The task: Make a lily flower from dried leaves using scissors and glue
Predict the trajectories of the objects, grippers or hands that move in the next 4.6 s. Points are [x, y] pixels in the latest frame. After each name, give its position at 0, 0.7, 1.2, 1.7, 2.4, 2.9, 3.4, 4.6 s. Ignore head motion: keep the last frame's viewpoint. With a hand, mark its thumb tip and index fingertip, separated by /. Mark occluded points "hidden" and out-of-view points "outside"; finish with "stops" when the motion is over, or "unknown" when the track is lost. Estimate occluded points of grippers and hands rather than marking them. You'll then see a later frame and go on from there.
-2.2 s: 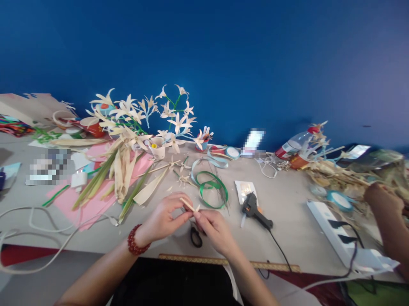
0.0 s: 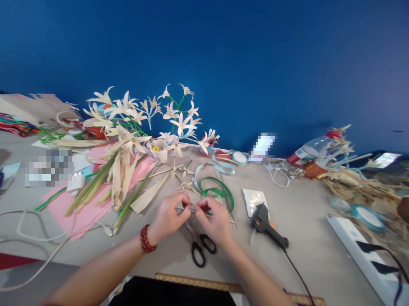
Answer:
right hand: [197, 207]/[198, 211] [198, 207]/[198, 212] [202, 206]/[201, 210] [204, 204]/[203, 208] [197, 207]/[196, 211] [200, 205]/[197, 201] [209, 197]/[205, 199] [208, 198]/[206, 201]

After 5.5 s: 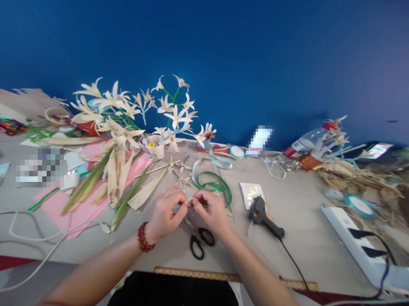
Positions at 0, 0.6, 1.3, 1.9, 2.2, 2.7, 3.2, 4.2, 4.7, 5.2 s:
small dried husk petal: [190, 202] [187, 200] [190, 200] [194, 202] [189, 203] [188, 193] [185, 193] [193, 203] [189, 203] [192, 202]
left hand: [186, 202]/[185, 209] [184, 198]/[181, 206] [189, 198]/[188, 203] [182, 202]/[184, 205] [186, 206]/[192, 203] [183, 194]/[188, 192] [184, 194]/[188, 193] [190, 202]/[190, 205] [186, 204]/[186, 209] [189, 203]/[191, 206]
right hand: [195, 199]/[194, 205] [194, 202]/[187, 201] [195, 198]/[195, 200] [197, 201]/[199, 204] [194, 200]/[196, 205] [194, 196]/[194, 197] [201, 220]/[196, 216] [199, 203]/[196, 204] [192, 206]/[192, 208] [196, 204]/[194, 206]

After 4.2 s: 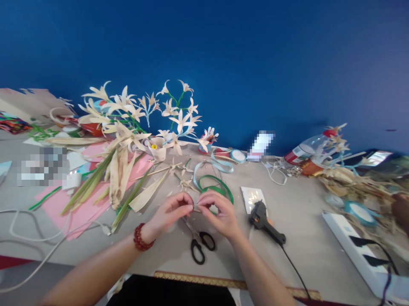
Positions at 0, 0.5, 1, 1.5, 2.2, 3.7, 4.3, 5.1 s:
left hand: [192, 206]/[192, 209] [188, 207]/[189, 212] [191, 207]/[194, 210] [188, 203]/[190, 207] [188, 205]/[188, 212] [187, 206]/[193, 206] [185, 200]/[193, 198] [191, 205]/[191, 208]

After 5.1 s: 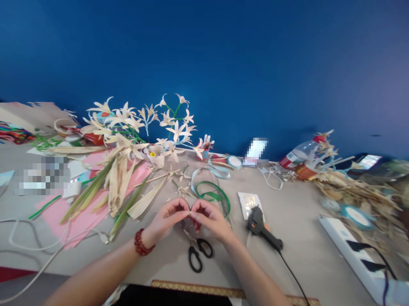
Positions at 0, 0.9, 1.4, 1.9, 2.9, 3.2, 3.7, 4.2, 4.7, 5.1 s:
small dried husk petal: [190, 212] [191, 212] [184, 202] [169, 200] hidden hidden hidden hidden hidden hidden
wide dried corn husk: [144, 202] [144, 202] [144, 202] [144, 202] [144, 202] [144, 202] [144, 202] [144, 202] [150, 192] [176, 213]
left hand: [188, 211]/[187, 214] [187, 210]/[187, 209] [183, 204]/[186, 207] [169, 195]/[171, 196] [175, 182]/[176, 184] [175, 206]/[174, 207] [167, 229]/[165, 232] unknown
right hand: [191, 214]/[194, 215] [196, 211]/[198, 213] [224, 189]/[221, 195] [207, 197]/[207, 203] [205, 196]/[206, 201] [202, 199]/[201, 198] [202, 206]/[202, 214] [207, 203]/[204, 212] [204, 226]/[205, 239] [175, 239]/[174, 238]

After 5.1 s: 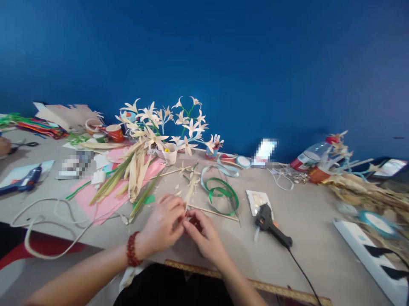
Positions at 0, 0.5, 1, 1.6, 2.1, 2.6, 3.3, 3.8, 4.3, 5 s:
wide dried corn husk: [189, 197] [200, 223] [196, 221] [195, 219] [168, 234] [154, 214] [139, 194] stops
narrow dried husk strip: hidden hidden hidden hidden [262, 209] [225, 214] [201, 216] [214, 215] [202, 201] [219, 212]
thin wooden stick: [212, 212] [212, 212] [212, 212] [212, 212] [212, 212] [212, 212] [212, 212] [212, 212] [212, 212] [205, 205]
left hand: [181, 217]/[181, 220] [196, 216]/[193, 218] [197, 222]/[198, 224] [194, 224]/[199, 226] [172, 248]/[171, 251] unknown
right hand: [187, 221]/[186, 221] [201, 220]/[199, 227] [200, 225]/[203, 230] [199, 227]/[201, 231] [262, 209]/[264, 211] [225, 216]/[223, 220] [204, 232]/[206, 240] [212, 224]/[215, 230] [214, 221]/[210, 214] [216, 222]/[213, 226]

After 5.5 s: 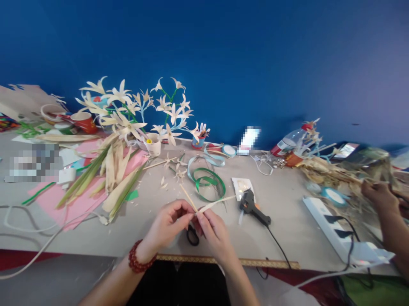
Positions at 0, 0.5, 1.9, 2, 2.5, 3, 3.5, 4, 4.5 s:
narrow dried husk strip: [208, 206] [206, 204] [204, 208] [204, 208] [203, 208] [200, 184] [197, 185] [196, 185] [192, 183]
thin wooden stick: [190, 201] [192, 200] [188, 204] [185, 206] [184, 208] [184, 182] [182, 180] [189, 177] [175, 179]
left hand: [194, 214]/[193, 216] [194, 213]/[194, 217] [188, 217]/[190, 219] [188, 218]/[190, 220] [186, 218]/[190, 221] [184, 196]/[187, 198] [184, 189]/[187, 192] [179, 187]/[180, 190] [178, 189]/[181, 190]
right hand: [199, 213]/[197, 226] [199, 214]/[197, 225] [194, 219]/[192, 232] [192, 220]/[190, 232] [192, 220]/[192, 234] [191, 194]/[191, 206] [189, 191]/[190, 203] [195, 191]/[197, 203] [182, 189]/[184, 202]

